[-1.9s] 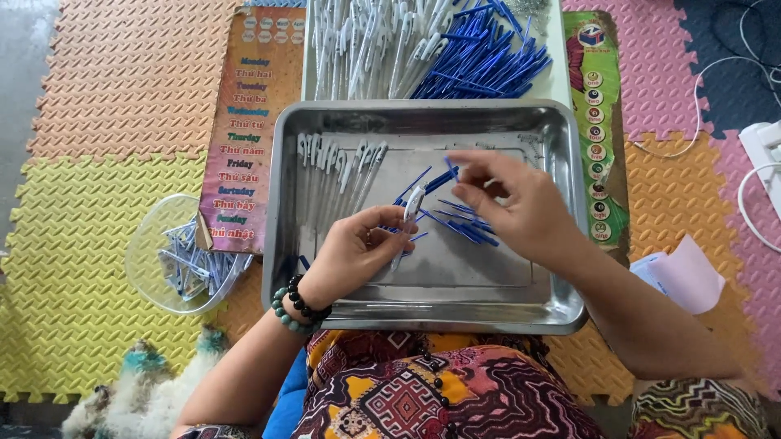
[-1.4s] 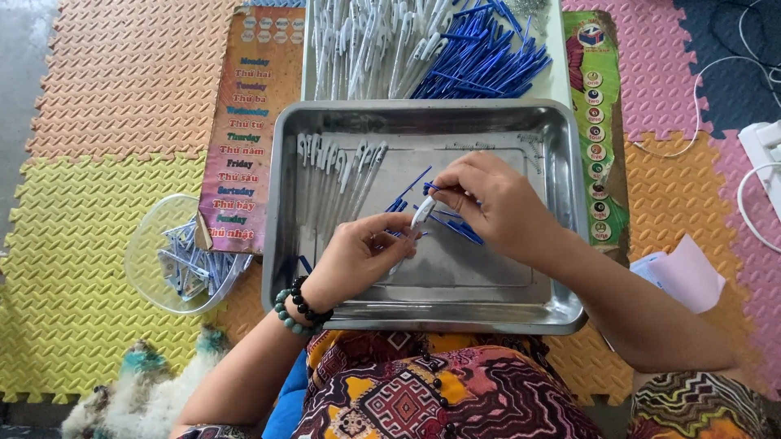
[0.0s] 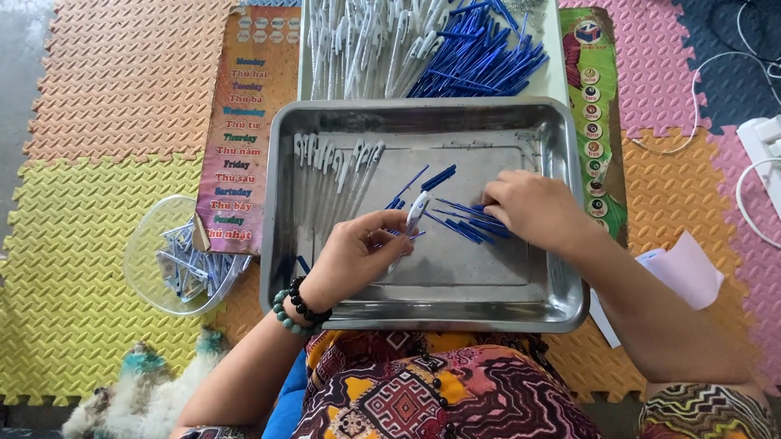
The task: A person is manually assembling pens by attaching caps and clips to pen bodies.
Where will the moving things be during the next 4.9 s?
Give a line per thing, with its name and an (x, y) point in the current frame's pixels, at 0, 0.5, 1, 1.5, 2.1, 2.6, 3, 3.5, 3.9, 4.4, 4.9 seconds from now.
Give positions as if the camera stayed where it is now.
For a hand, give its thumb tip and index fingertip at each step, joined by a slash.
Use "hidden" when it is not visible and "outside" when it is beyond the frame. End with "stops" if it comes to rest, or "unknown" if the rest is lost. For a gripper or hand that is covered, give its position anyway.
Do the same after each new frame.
short blue pen tube: hidden (450, 275) (437, 290) (471, 181) (461, 188) (457, 197) (456, 195) (456, 202) (456, 200) (455, 201) (455, 206)
right hand: (485, 208)/(491, 207) (468, 184)/(466, 177) (440, 295)/(440, 283) (475, 184)/(476, 155) (465, 192)/(474, 169) (469, 187)/(472, 180) (473, 189)/(470, 184) (473, 188)/(472, 192) (470, 191)/(467, 185) (472, 191)/(467, 188) (470, 196)/(468, 199)

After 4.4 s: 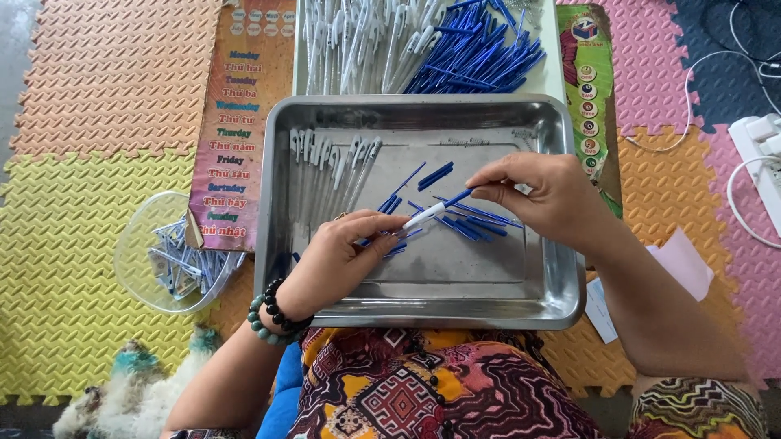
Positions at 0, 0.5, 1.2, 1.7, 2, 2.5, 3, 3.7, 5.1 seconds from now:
clear pen barrel with white clip: (409, 224) (409, 225) (419, 232) (422, 235) (419, 232) (412, 227) (415, 231) hidden hidden
short blue pen tube: (458, 198) (457, 202) (451, 184) (450, 190) (446, 196) (439, 197) hidden hidden hidden
left hand: (394, 240)/(409, 218) (393, 240)/(409, 220) (415, 253)/(429, 220) (414, 256)/(428, 224) (412, 252)/(426, 222) (398, 251)/(412, 225) (400, 256)/(415, 230) (289, 215)/(296, 207) (302, 198)/(303, 190)
right hand: (473, 187)/(469, 184) (471, 193)/(468, 195) (459, 179)/(454, 165) (458, 182)/(448, 169) (455, 191)/(444, 179) (442, 189)/(437, 194) (443, 187)/(452, 210) (526, 209)/(508, 179) unknown

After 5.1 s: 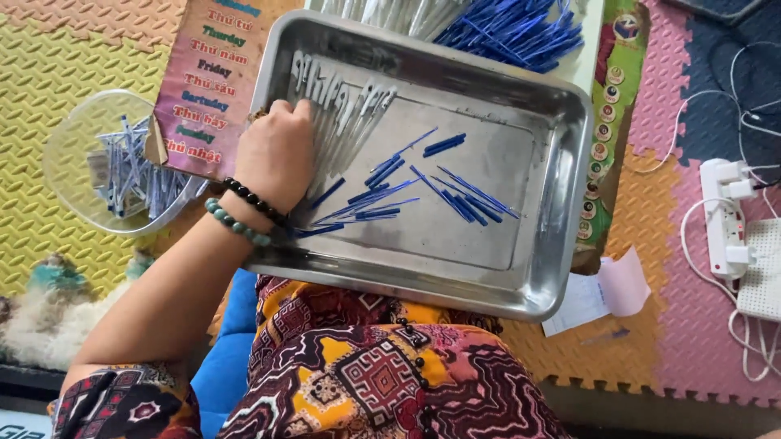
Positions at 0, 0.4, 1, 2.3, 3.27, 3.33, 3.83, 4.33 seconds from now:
rectangular steel tray: (417, 167) (417, 167) (435, 165) hidden outside outside outside outside
white plastic tray of pen parts: (458, 24) (458, 24) (458, 24) (454, 55) (441, 91) (445, 86) stops
clear pen barrel with white clip: hidden hidden (229, 99) hidden (381, 197) (380, 197) (368, 194) (365, 154)
left hand: (296, 133)/(301, 124) (310, 143)/(309, 120) (259, 116)/(240, 137) (384, 149)/(393, 134) (380, 192)/(394, 176) (375, 188)/(393, 175) (364, 177)/(391, 172) (360, 139)/(392, 140)

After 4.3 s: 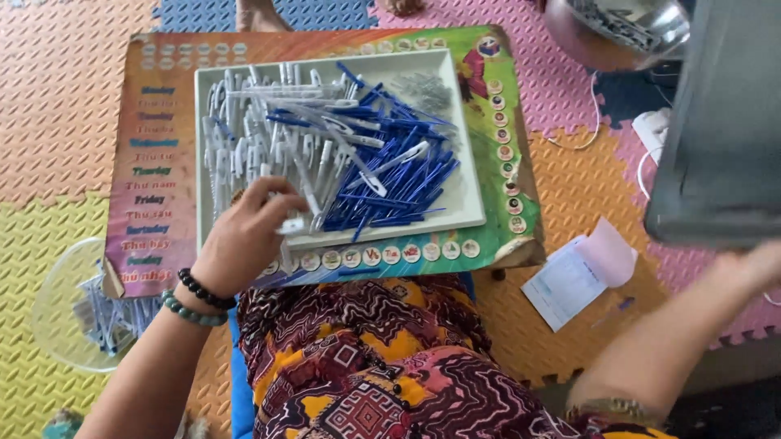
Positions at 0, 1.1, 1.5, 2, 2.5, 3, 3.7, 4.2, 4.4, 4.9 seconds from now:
rectangular steel tray: (726, 128) (553, 137) stops
white plastic tray of pen parts: (336, 149) (336, 149) (336, 149) (335, 156) (344, 202) (342, 206) (348, 200) stops
clear pen barrel with white clip: (288, 226) (302, 201) (307, 263) (320, 284) (318, 339) (283, 279) (323, 245) (324, 239) stops
left hand: (280, 214)/(306, 206) (295, 199)/(302, 177) (311, 241)/(314, 237) (311, 259)/(321, 252) (316, 307)/(329, 293) (298, 281)/(311, 258) (318, 261)/(321, 228) (320, 254)/(317, 229) (326, 248)/(328, 226) (326, 253)/(330, 232)
right hand: outside (580, 159)/(579, 167) (378, 265)/(376, 257) (424, 178)/(425, 164) (457, 171)/(458, 168) (460, 160)/(462, 159) (454, 183)/(455, 175) (438, 175)/(435, 166) (395, 180)/(393, 164) (330, 212)/(333, 198)

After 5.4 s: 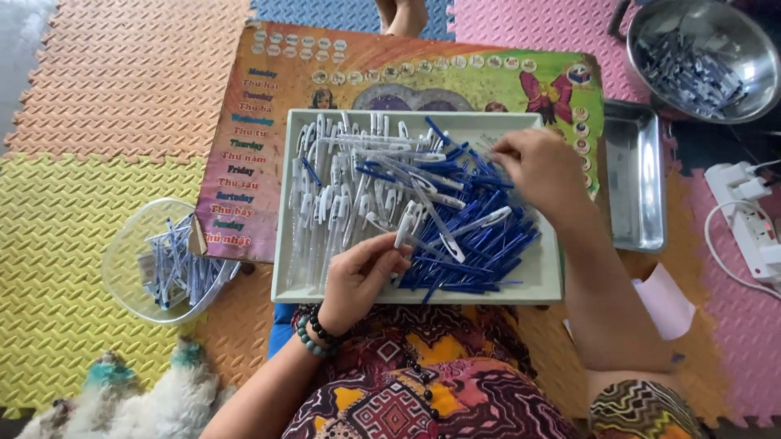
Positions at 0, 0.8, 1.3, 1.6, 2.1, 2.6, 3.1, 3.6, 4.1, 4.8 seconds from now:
thin blue ink refill: hidden (459, 162) (425, 190) (427, 199) hidden hidden hidden hidden hidden hidden
short blue pen tube: hidden hidden hidden hidden hidden hidden hidden (446, 178) (421, 190) (422, 200)
right hand: (493, 159)/(493, 156) (468, 167)/(464, 160) (457, 178)/(448, 173) (457, 165)/(442, 172) (466, 160)/(447, 146) (504, 182)/(505, 179) (481, 191)/(483, 182) (450, 182)/(446, 147) (425, 191)/(419, 161) (426, 198)/(424, 180)

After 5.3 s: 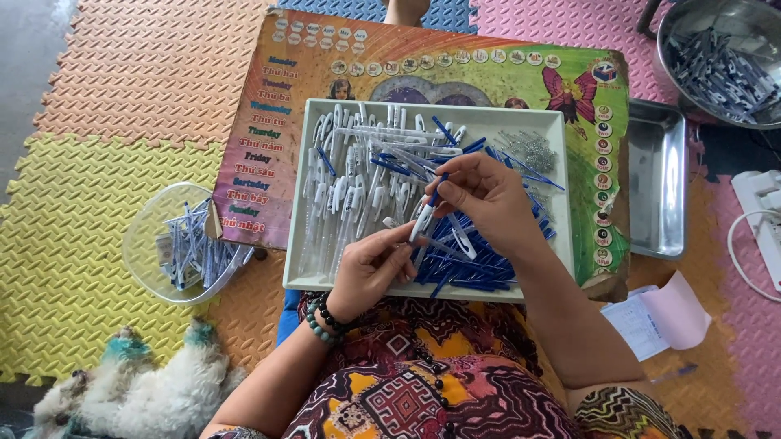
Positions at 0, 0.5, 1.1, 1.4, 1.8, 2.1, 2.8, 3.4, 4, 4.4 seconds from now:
clear pen barrel with white clip: (415, 233) (420, 225) (420, 227) (420, 226) (420, 227) (419, 226) (416, 222) (418, 223) (175, 218) hidden
short blue pen tube: (438, 190) (448, 174) (447, 175) (448, 174) (448, 177) (448, 178) (434, 188) hidden hidden hidden
left hand: (407, 249)/(415, 222) (408, 246)/(416, 221) (407, 247)/(416, 224) (407, 247)/(415, 223) (407, 248)/(415, 226) (408, 247)/(417, 224) (405, 250)/(416, 226) (404, 250)/(414, 228) (182, 232)/(181, 222) (207, 188)/(193, 172)
right hand: (441, 186)/(439, 170) (447, 179)/(450, 152) (452, 174)/(448, 153) (453, 174)/(447, 152) (449, 179)/(445, 162) (449, 178)/(441, 160) (440, 190)/(431, 188) (441, 188)/(435, 191) (531, 170)/(531, 164) (523, 160)/(525, 156)

